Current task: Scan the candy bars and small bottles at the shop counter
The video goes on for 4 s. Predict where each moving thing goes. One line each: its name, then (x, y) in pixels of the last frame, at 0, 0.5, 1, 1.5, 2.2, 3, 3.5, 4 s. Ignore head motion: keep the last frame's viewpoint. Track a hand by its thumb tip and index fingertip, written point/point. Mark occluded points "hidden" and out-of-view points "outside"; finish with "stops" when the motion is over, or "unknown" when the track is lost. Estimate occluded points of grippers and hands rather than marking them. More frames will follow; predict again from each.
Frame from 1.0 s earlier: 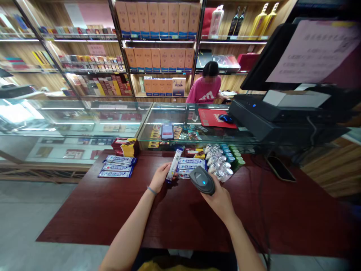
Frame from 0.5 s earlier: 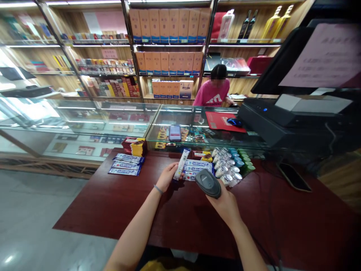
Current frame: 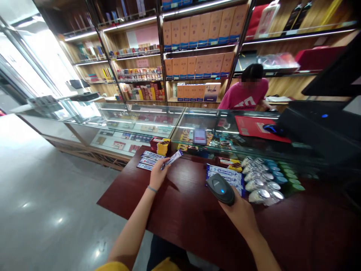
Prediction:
gray handheld barcode scanner: (221, 189) (205, 186) (207, 185) (229, 191) (269, 208) (268, 205) (235, 193) (225, 193)
blue and white candy bar: (171, 160) (151, 168) stops
blue and white candy bar: hidden hidden hidden hidden (225, 187) (227, 183) (194, 169) (194, 170)
left hand: (169, 165)/(169, 159) (150, 166)/(154, 163) (149, 166)/(154, 162) (179, 168)/(181, 163) (225, 190)/(228, 183) (222, 184)/(223, 180) (194, 167)/(195, 168) (194, 168)/(195, 169)
right hand: (221, 197)/(223, 189) (206, 193)/(209, 184) (207, 194)/(210, 182) (229, 200)/(232, 190) (270, 219)/(272, 208) (267, 215)/(271, 204) (237, 203)/(242, 188) (226, 202)/(228, 189)

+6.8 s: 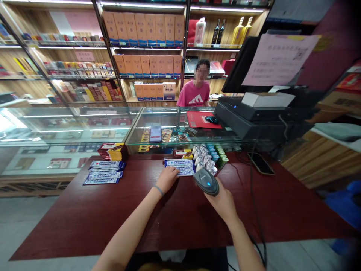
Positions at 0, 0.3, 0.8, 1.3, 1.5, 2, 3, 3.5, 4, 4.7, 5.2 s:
gray handheld barcode scanner: (206, 181) (206, 181) (185, 178) (180, 178) (180, 178) (165, 178) (152, 179) (159, 179) (185, 179) (205, 182) (201, 179)
blue and white candy bar: (180, 172) (180, 169) (155, 165) (155, 164) (153, 163) (116, 163) (108, 165) hidden hidden hidden hidden
blue and white candy bar: hidden hidden hidden hidden hidden (173, 170) (173, 170) (173, 170) (173, 170) (180, 170) (162, 165)
left hand: (179, 176)/(182, 174) (173, 171)/(176, 171) (154, 167)/(156, 167) (154, 166)/(156, 167) (153, 165)/(153, 166) (111, 170)/(113, 163) (101, 170)/(106, 166) (109, 167)/(113, 162) (157, 167)/(159, 161) (177, 173)/(179, 168) (161, 166)/(164, 164)
right hand: (207, 189)/(208, 177) (206, 188)/(208, 178) (186, 185)/(190, 171) (181, 186)/(184, 176) (181, 185)/(183, 176) (167, 185)/(167, 175) (154, 186)/(156, 176) (161, 186)/(162, 173) (186, 188)/(187, 177) (206, 190)/(208, 176) (201, 186)/(205, 176)

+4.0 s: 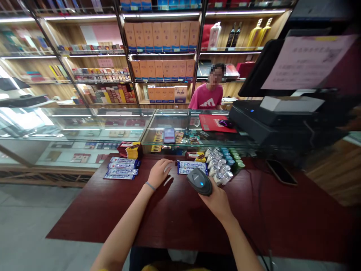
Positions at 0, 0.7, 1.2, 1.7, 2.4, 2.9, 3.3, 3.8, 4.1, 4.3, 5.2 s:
gray handheld barcode scanner: (200, 181) (221, 186) (216, 183) (200, 183) (193, 179) (179, 179) (173, 180) (175, 179) (179, 179) (187, 180) (223, 185)
blue and white candy bar: (188, 171) (194, 172) (178, 166) (174, 165) (161, 157) (122, 158) (122, 163) (123, 163) hidden hidden hidden
left hand: (171, 167)/(174, 162) (189, 175)/(191, 171) (175, 166)/(177, 165) (172, 166)/(174, 167) (162, 160)/(162, 156) (120, 165)/(122, 158) (117, 164)/(124, 159) (118, 165)/(124, 159) (129, 163)/(131, 158) (143, 163)/(144, 159) (189, 170)/(191, 165)
right hand: (201, 190)/(202, 180) (221, 194)/(224, 181) (216, 190)/(220, 180) (201, 190)/(201, 181) (195, 187)/(196, 177) (181, 186)/(179, 176) (175, 186)/(173, 175) (176, 185)/(175, 176) (181, 186)/(180, 176) (188, 187)/(187, 177) (224, 193)/(224, 184)

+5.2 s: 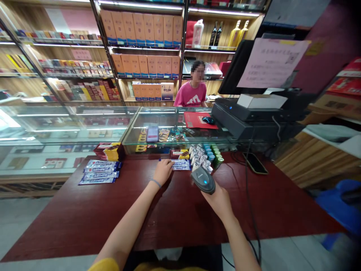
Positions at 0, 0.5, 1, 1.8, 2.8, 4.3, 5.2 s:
gray handheld barcode scanner: (203, 180) (202, 179) (185, 178) (177, 174) (154, 174) (205, 179) (191, 182)
blue and white candy bar: (177, 167) (172, 159) (155, 165) (148, 161) (101, 169) hidden hidden
blue and white candy bar: hidden hidden hidden hidden hidden (177, 167) (165, 166)
left hand: (172, 168)/(175, 163) (165, 163)/(168, 162) (153, 167)/(155, 167) (148, 165)/(148, 166) (92, 175)/(99, 169) (177, 171)/(178, 165) (164, 166)/(167, 167)
right hand: (203, 187)/(203, 179) (202, 187)/(203, 176) (187, 186)/(188, 173) (177, 182)/(179, 175) (154, 182)/(157, 175) (206, 187)/(208, 178) (192, 189)/(195, 178)

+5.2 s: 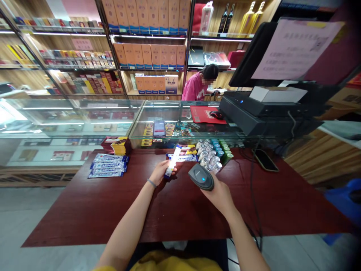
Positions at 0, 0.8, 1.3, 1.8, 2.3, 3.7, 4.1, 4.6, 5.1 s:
gray handheld barcode scanner: (201, 178) (186, 170) (166, 171) (162, 171) (166, 171) (209, 174) (204, 174) (192, 178) (191, 176)
blue and white candy bar: (173, 161) (153, 146) (113, 159) (112, 160) hidden hidden hidden hidden hidden
blue and white candy bar: hidden hidden hidden hidden hidden (184, 159) (166, 159) stops
left hand: (173, 161)/(175, 162) (151, 155)/(149, 147) (107, 161)/(112, 156) (104, 161)/(111, 155) (111, 159)/(113, 153) (179, 160)/(181, 158) (166, 161)/(167, 160) (166, 163)/(167, 163) (165, 162)/(165, 162)
right hand: (202, 185)/(204, 174) (187, 178)/(189, 168) (167, 179)/(168, 168) (164, 179)/(165, 168) (168, 179)/(169, 170) (211, 183)/(211, 173) (204, 182)/(203, 174) (193, 185)/(194, 178) (192, 184)/(194, 175)

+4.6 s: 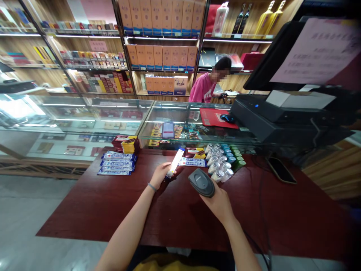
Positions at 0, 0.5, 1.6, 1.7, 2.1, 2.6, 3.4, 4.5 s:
gray handheld barcode scanner: (201, 183) (201, 181) (176, 178) (176, 178) (179, 177) (202, 180) (224, 183) (190, 183)
blue and white candy bar: (175, 163) (173, 162) (118, 157) (118, 157) (119, 158) hidden hidden hidden
blue and white candy bar: (193, 163) (193, 163) (193, 163) (193, 163) (193, 163) (193, 163) (194, 162) (161, 163)
left hand: (174, 165)/(175, 165) (174, 165)/(173, 164) (108, 164)/(114, 165) (108, 165)/(114, 165) (113, 164)/(119, 159) (165, 163)/(168, 157) (192, 165)/(192, 164) (159, 161)/(163, 163)
right hand: (202, 191)/(204, 184) (201, 190)/(203, 180) (177, 185)/(178, 178) (177, 185)/(178, 178) (179, 184)/(181, 176) (204, 188)/(205, 178) (226, 192)/(227, 183) (191, 191)/(192, 183)

